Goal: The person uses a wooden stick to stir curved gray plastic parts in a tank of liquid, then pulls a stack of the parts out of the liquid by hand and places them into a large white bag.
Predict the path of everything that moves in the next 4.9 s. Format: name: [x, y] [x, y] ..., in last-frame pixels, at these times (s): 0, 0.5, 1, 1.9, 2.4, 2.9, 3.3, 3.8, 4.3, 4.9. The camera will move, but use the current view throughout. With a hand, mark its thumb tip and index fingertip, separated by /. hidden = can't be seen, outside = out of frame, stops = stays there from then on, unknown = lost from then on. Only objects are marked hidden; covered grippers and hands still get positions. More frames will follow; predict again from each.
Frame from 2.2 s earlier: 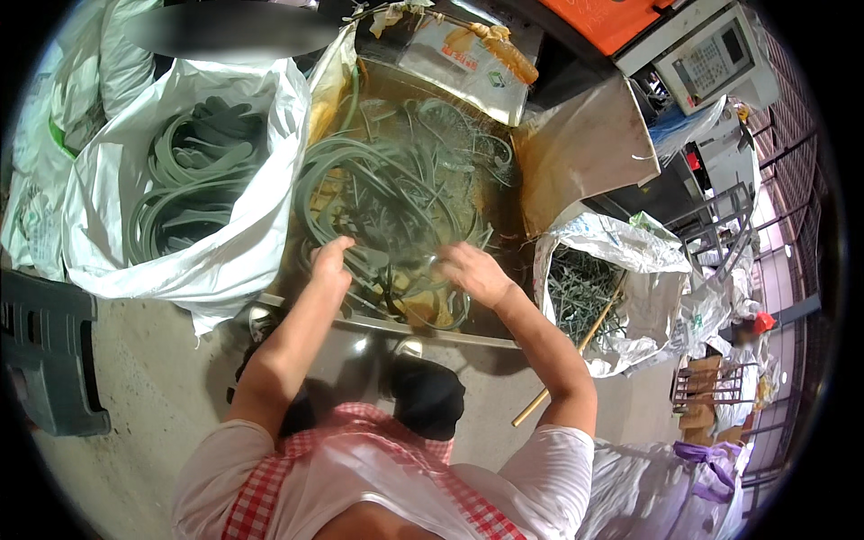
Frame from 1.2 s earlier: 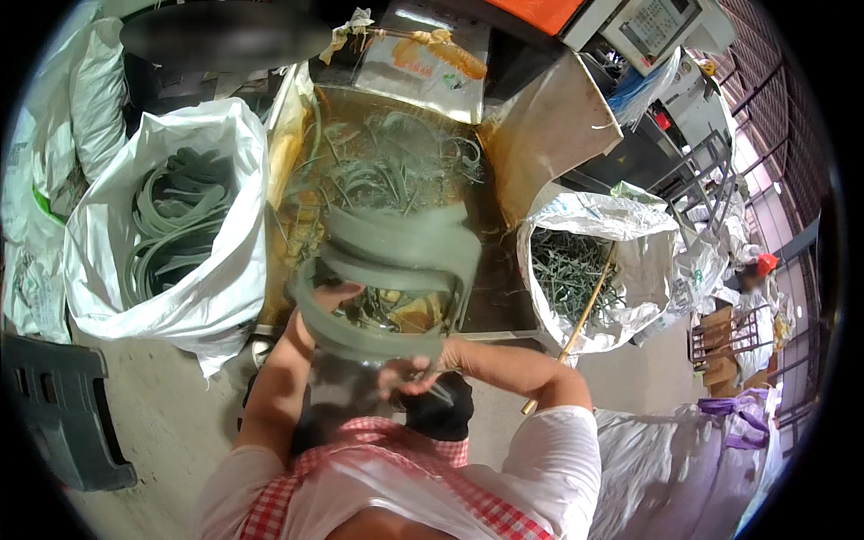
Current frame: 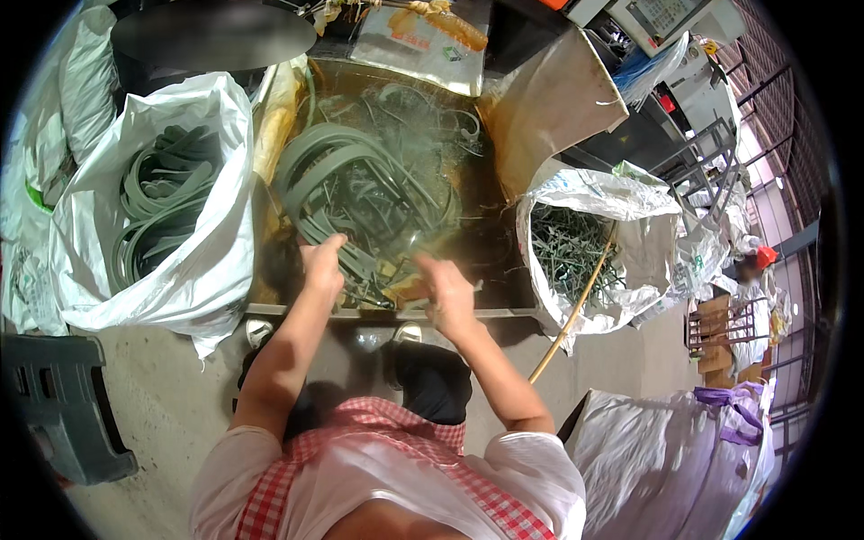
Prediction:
stack of curved gray plastic parts: [354, 182] [356, 181] [347, 186] [332, 189] [352, 183] [432, 292] [364, 227] [132, 75] [199, 162] [193, 185]
large white woven bag of gray parts: [159, 213] [159, 213] [159, 213] [159, 213] [159, 213] [159, 213] [159, 213] [170, 212] [183, 211] [170, 205]
thin gray plastic scraps: [421, 286] [398, 268] [418, 301] [494, 222] hidden hidden hidden hidden hidden hidden
left hand: [343, 236]/[323, 219] [343, 236]/[330, 220] [339, 234]/[340, 231] [329, 233]/[330, 232] [335, 236]/[304, 216] [375, 343]/[330, 272] [270, 326]/[183, 226] [78, 92]/[75, 68] [165, 134]/[168, 127] [192, 138]/[191, 128]
right hand: [424, 286]/[418, 258] [400, 260]/[384, 234] [417, 292]/[392, 277] [498, 226]/[503, 226] [525, 271]/[566, 242] [469, 281]/[472, 240] [452, 231]/[429, 186] [226, 85]/[246, 44] [242, 77]/[247, 72] [224, 55]/[226, 49]

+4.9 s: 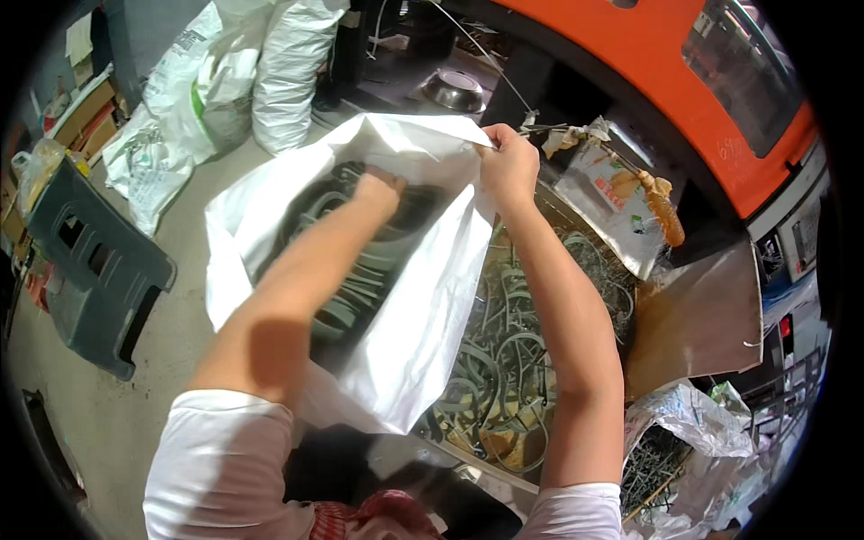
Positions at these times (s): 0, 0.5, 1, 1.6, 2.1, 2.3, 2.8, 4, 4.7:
stack of curved gray plastic parts: [371, 236] [349, 216] hidden hidden hidden hidden hidden hidden hidden
stack of curved gray plastic parts: hidden hidden hidden hidden [512, 366] [519, 338] [523, 356] [512, 356] [499, 384]
left hand: [394, 191]/[397, 179] [410, 255]/[414, 241] [509, 313]/[527, 242] [464, 373]/[465, 359] [483, 369]/[471, 347] [495, 366]/[490, 355] [483, 350]/[474, 345] [447, 360]/[453, 364] [474, 398]/[502, 380]
right hand: [481, 140]/[485, 135] [583, 329]/[583, 323] [479, 416]/[480, 416] [415, 356]/[418, 354] [517, 387]/[527, 356] [490, 407]/[506, 374] [506, 413]/[528, 390] [522, 403]/[535, 388] [513, 429]/[522, 403]

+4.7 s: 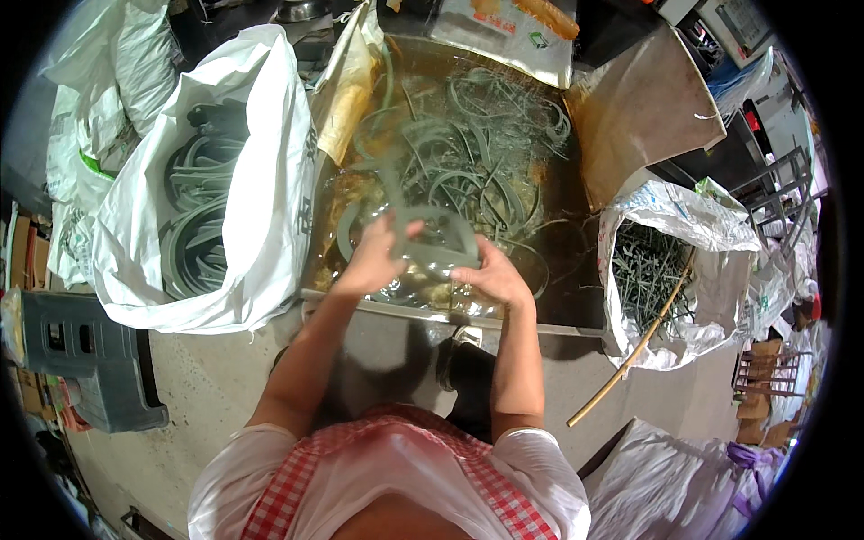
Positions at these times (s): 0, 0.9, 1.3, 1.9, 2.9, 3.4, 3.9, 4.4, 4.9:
stack of curved gray plastic parts: [419, 229] [400, 211] [394, 235] [406, 247] [392, 250] [376, 200] [409, 256] [370, 228] [366, 225]
left hand: [401, 254]/[416, 223] [388, 229]/[390, 211] [419, 299]/[417, 281] [412, 322]/[404, 303] [391, 238]/[401, 221] [426, 251]/[425, 234] [410, 253]/[428, 233] [380, 257]/[390, 229] [389, 255]/[386, 232]
right hand: [455, 269]/[459, 240] [434, 248]/[451, 240] [486, 185]/[476, 184] [499, 120]/[500, 109] [531, 289]/[530, 289] [528, 232]/[515, 209] [424, 213]/[413, 203] [506, 228]/[509, 228] [420, 187]/[435, 185]

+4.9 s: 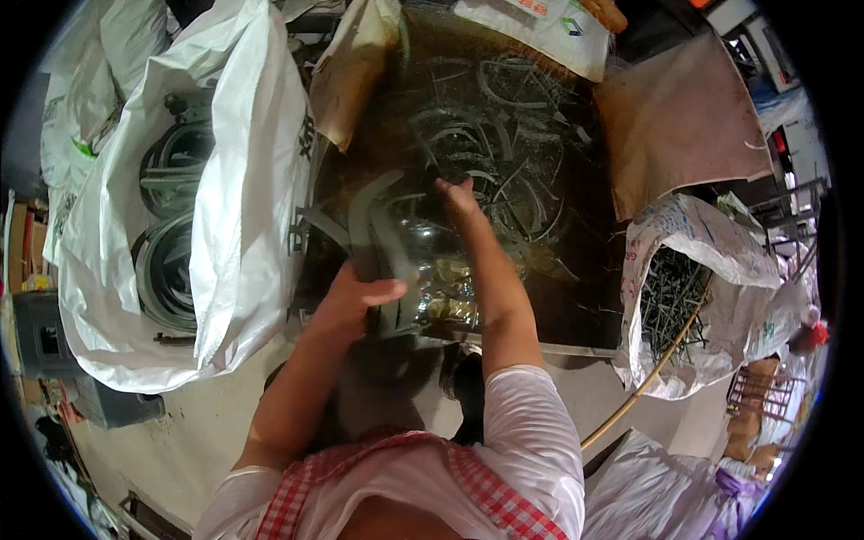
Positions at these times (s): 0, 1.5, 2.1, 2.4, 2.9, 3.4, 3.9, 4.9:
stack of curved gray plastic parts: [375, 243] [460, 355] [430, 336] [456, 297] [488, 227] [475, 223] [437, 213] [471, 259]
thin gray plastic scraps: hidden hidden [442, 411] [464, 374] [459, 316] [459, 320] [432, 306] [579, 309]
left hand: [403, 285]/[399, 249] [402, 390]/[454, 351] [399, 315]/[469, 302] [393, 219]/[428, 226] [438, 279]/[408, 210] [424, 272]/[415, 232] [418, 266]/[417, 235] [403, 277]/[416, 215]
right hand: [438, 181]/[454, 178] [456, 307]/[458, 225] [458, 292]/[452, 240] [497, 264]/[500, 221] [517, 265]/[523, 226] [523, 266]/[530, 224] [525, 297]/[464, 240] [604, 325]/[608, 322]

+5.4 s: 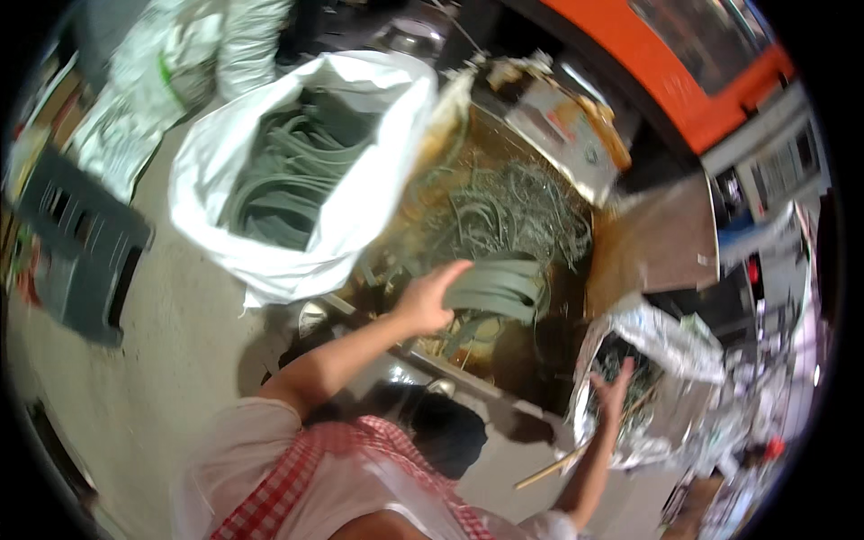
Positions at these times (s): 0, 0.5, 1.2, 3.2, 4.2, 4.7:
stack of curved gray plastic parts: [493, 290] [519, 201] [251, 146] [269, 190] stops
stack of curved gray plastic parts: hidden hidden hidden [487, 238] [528, 270] [442, 281]
large white woven bag of gray parts: [300, 175] [300, 175] [292, 172] [268, 176] stops
left hand: [454, 310]/[467, 263] [422, 268]/[425, 152] [173, 161]/[188, 139] [419, 371]/[428, 348] [432, 360]/[449, 337] [422, 307]/[414, 295]
right hand: [589, 379]/[630, 356] [505, 226]/[527, 205] [324, 163]/[322, 143] [485, 285]/[492, 286] [545, 302]/[533, 291] [495, 290]/[508, 290]

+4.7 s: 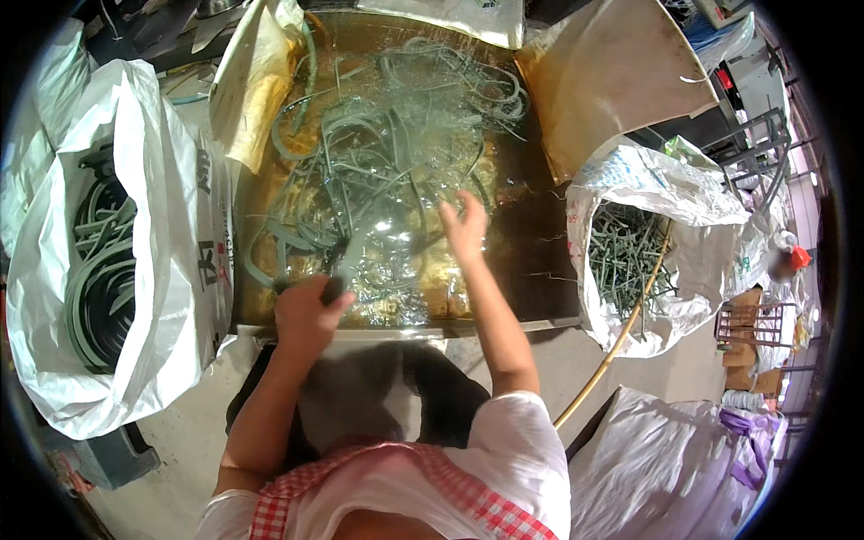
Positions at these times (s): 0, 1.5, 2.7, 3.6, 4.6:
stack of curved gray plastic parts: [354, 250] [362, 251] [276, 243] [286, 252] [286, 254]
left hand: [344, 297]/[328, 285] [394, 309]/[389, 286] [308, 280]/[300, 256] [297, 305]/[290, 279] [316, 333]/[319, 268]
right hand: [439, 214]/[457, 204] [416, 248]/[445, 238] [418, 218]/[422, 211] [437, 161]/[441, 161] [410, 236]/[404, 234]

